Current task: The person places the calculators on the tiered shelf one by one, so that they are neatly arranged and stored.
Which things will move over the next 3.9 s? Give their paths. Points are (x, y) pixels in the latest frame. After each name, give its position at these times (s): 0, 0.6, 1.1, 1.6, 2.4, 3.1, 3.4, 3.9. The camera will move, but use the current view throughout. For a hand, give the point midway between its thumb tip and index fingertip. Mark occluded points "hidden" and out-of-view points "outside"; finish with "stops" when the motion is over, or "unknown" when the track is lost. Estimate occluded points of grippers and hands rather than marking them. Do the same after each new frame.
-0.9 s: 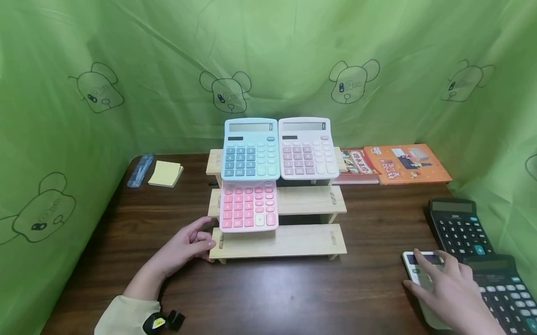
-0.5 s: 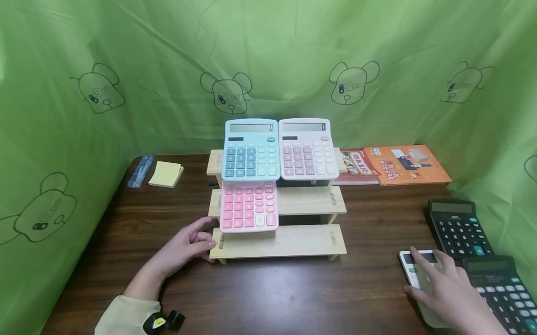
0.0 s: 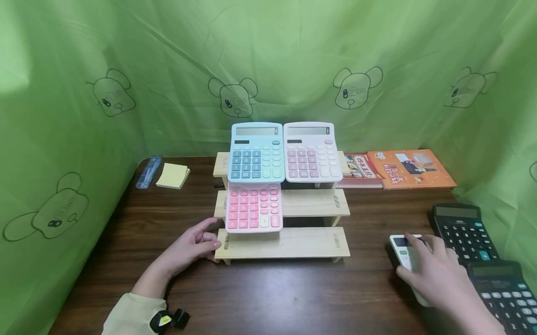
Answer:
small white calculator: (419, 268) (385, 228) (354, 220) (346, 217) (332, 214) (330, 214) (326, 214) (324, 217)
right hand: (402, 252) (369, 221) (341, 216) (333, 215) (321, 220) (314, 223) (313, 226) (312, 231)

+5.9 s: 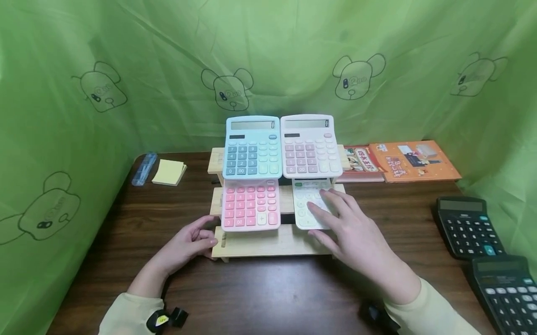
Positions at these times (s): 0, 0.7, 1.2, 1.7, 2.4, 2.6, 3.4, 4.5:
right hand: (308, 220) (309, 219) (309, 220) (316, 225) (364, 233) (396, 235) (476, 255) (487, 266)

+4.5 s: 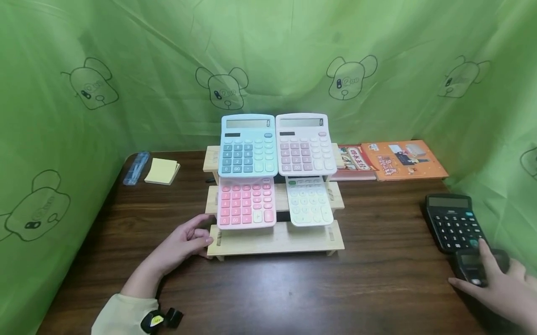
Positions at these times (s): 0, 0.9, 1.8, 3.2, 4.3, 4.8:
black calculator with gray keys: (497, 289) (487, 285) (419, 247) (355, 246) (347, 249) (340, 254)
right hand: (473, 259) (473, 258) (399, 229) (334, 240) (329, 244) (324, 248)

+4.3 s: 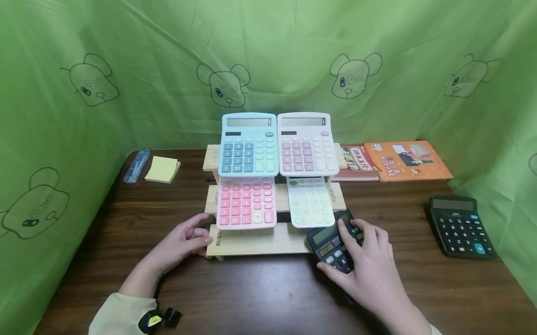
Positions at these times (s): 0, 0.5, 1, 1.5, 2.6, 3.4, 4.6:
black calculator with gray keys: (349, 253) (342, 258) (328, 263) (312, 259) (293, 255) (269, 247) (249, 240)
right hand: (330, 246) (325, 250) (316, 256) (307, 265) (293, 272) (277, 267) (259, 260)

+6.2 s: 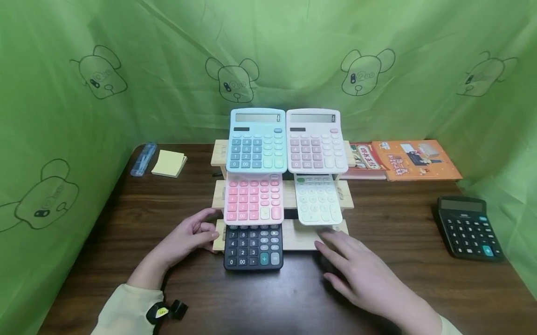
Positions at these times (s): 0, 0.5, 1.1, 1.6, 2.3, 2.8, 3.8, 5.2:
black calculator with teal keys: (470, 228) (470, 228) (470, 228) (470, 228) (470, 228) (466, 227) (450, 225) (410, 229)
right hand: (320, 262) (343, 255) (381, 224) (410, 211) (442, 209) (442, 207) (446, 207) (395, 218)

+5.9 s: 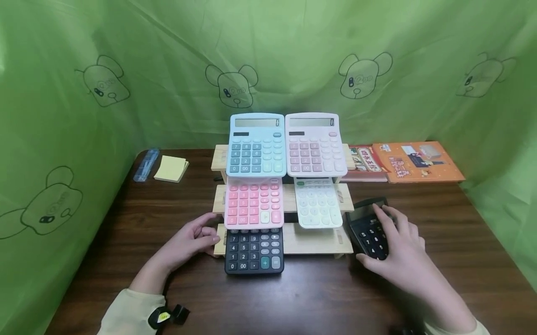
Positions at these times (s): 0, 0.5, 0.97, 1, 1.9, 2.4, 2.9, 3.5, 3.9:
black calculator with teal keys: (380, 235) (377, 244) (359, 254) (359, 254) (346, 261) (336, 264) (327, 263) (318, 253) (316, 250)
right hand: (364, 231) (360, 241) (344, 249) (343, 249) (337, 255) (331, 258) (326, 273) (319, 271) (320, 267)

